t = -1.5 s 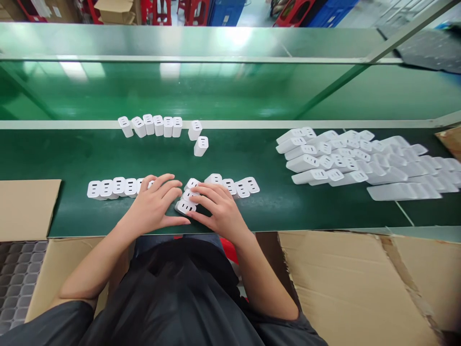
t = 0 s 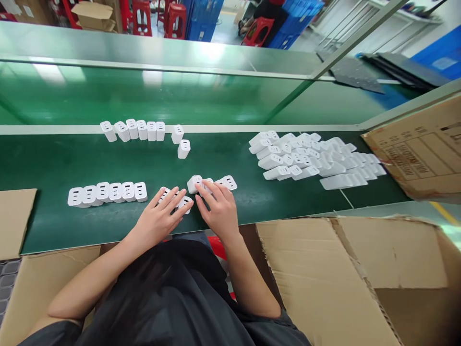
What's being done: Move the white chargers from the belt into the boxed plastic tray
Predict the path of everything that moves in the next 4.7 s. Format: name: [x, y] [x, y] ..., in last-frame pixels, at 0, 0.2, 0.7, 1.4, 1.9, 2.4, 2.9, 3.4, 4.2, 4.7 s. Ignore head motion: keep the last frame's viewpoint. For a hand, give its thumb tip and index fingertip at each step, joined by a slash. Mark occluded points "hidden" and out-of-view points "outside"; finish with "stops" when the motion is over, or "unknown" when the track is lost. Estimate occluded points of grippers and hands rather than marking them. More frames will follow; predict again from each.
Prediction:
white charger: [185, 204] [182, 201] [182, 200] [182, 200] [182, 200] [182, 201] [182, 199] [187, 197] [196, 196] [196, 198]
white charger: [195, 184] [194, 193] [197, 205] [197, 204] [197, 202] [197, 199] [193, 199] [198, 198] [208, 196] [200, 200]
white charger: [207, 185] [205, 186] [198, 193] [200, 192] [213, 200] [208, 202] [203, 200] [209, 199] [216, 194] [212, 201]
white charger: [220, 185] [220, 185] [220, 185] [220, 185] [220, 185] [220, 185] [220, 185] [218, 185] [229, 193] [229, 198]
left hand: [181, 214]/[191, 202] [178, 215]/[187, 199] [180, 214]/[187, 195] [186, 214]/[188, 192] [204, 199]/[206, 181] [190, 207]/[202, 193] [189, 210]/[188, 187] [200, 212]/[208, 191] [196, 208]/[205, 193] [196, 208]/[206, 193]
right hand: [199, 195]/[196, 185] [201, 202]/[197, 196] [201, 207]/[198, 197] [201, 210]/[198, 202] [215, 203]/[215, 197] [214, 209]/[207, 203] [207, 209]/[201, 202] [220, 194]/[220, 183] [229, 203]/[228, 188] [228, 205]/[229, 192]

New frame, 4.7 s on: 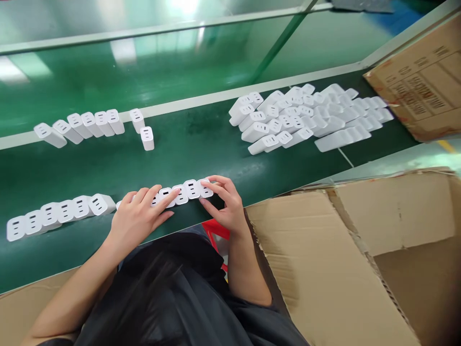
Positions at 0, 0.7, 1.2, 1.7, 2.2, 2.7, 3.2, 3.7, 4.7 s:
white charger: [154, 200] [155, 202] [141, 205] [141, 205] [141, 205] [141, 205] [141, 205] [142, 205] [139, 173]
white charger: [166, 197] [170, 200] [156, 205] [156, 205] [156, 205] [156, 205] [156, 205] [156, 205] [154, 173]
white charger: [192, 189] [192, 189] [192, 189] [192, 189] [192, 189] [192, 189] [192, 189] [186, 196] [169, 167]
white charger: [205, 188] [201, 191] [201, 191] [201, 191] [201, 191] [201, 191] [198, 190] [195, 190] hidden
left hand: [168, 209]/[176, 190] [167, 211]/[170, 191] [134, 225]/[136, 219] [119, 232]/[112, 231] [119, 232]/[113, 229] [119, 230]/[113, 229] [128, 231]/[130, 228] [154, 228]/[149, 214] [162, 200]/[153, 175]
right hand: [204, 198]/[202, 184] [211, 201]/[211, 189] [210, 201]/[208, 191] [185, 206]/[184, 187] [187, 206]/[187, 198] [188, 206]/[185, 199] [188, 205]/[185, 200] [189, 206]/[185, 201] [178, 179]/[166, 172]

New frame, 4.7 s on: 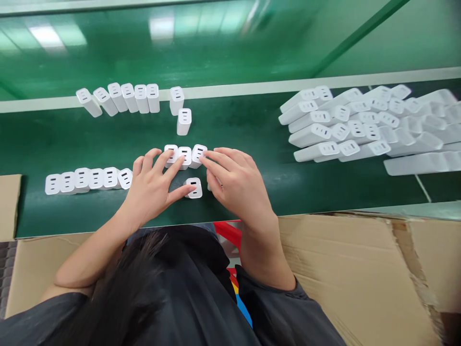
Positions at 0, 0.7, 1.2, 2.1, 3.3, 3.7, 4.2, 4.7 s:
white charger: [110, 178] [110, 178] [110, 178] [110, 178] [110, 178] [110, 178] [102, 181] [93, 185]
white charger: [126, 178] [126, 178] [126, 178] [126, 178] hidden hidden hidden [104, 184]
white charger: [171, 155] [173, 155] [173, 155] [176, 154] [238, 135] [272, 139] stops
white charger: [184, 158] [187, 158] [187, 158] [187, 158] [246, 139] hidden hidden hidden
white charger: [193, 188] [193, 189] [234, 150] [215, 156] hidden hidden hidden hidden
white charger: hidden [218, 181] [218, 181] [218, 181] [218, 181] [218, 181] [171, 189] [146, 178]
white charger: hidden hidden [237, 185] [237, 185] [237, 185] [237, 185] [186, 189] [160, 179]
left hand: [189, 187]/[184, 160] [181, 188]/[185, 169] [174, 179]/[175, 160] [176, 173]/[185, 154] [162, 160]/[163, 146] [160, 191]/[158, 166] [141, 202]/[138, 177] [114, 194]/[104, 165]
right hand: [211, 168]/[198, 159] [195, 195]/[191, 185] [233, 158]/[235, 148] [226, 150]/[215, 143] [258, 146]/[238, 130] [248, 179]/[247, 146] [165, 199]/[159, 177] [142, 188]/[143, 168]

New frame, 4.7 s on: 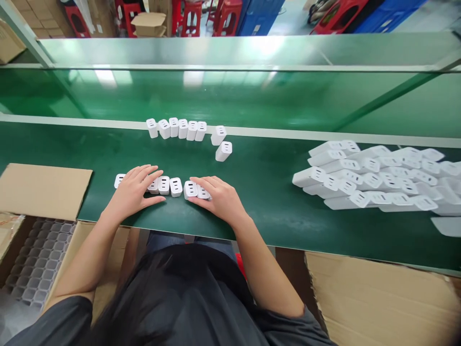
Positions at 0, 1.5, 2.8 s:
bunch of four white chargers: [134, 183] [122, 186] [46, 289]
white charger: [153, 185] [167, 186] [167, 186]
white charger: [164, 185] [176, 188] [176, 188]
left hand: [164, 197]/[162, 172] [112, 176]/[123, 170] outside
right hand: [188, 196]/[190, 180] [180, 194]/[178, 175] [35, 294]/[37, 286]

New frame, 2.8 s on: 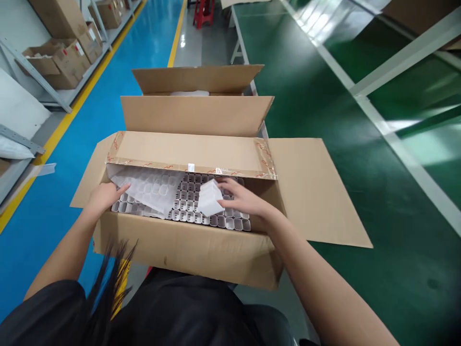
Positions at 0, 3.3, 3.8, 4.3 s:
bunch of four white chargers: [210, 198] [142, 183] hidden hidden
left hand: [128, 184]/[115, 196] [211, 237]/[210, 226] [197, 224]/[214, 220] [346, 324]/[404, 340]
right hand: [218, 201]/[214, 192] [153, 199]/[141, 202] outside outside

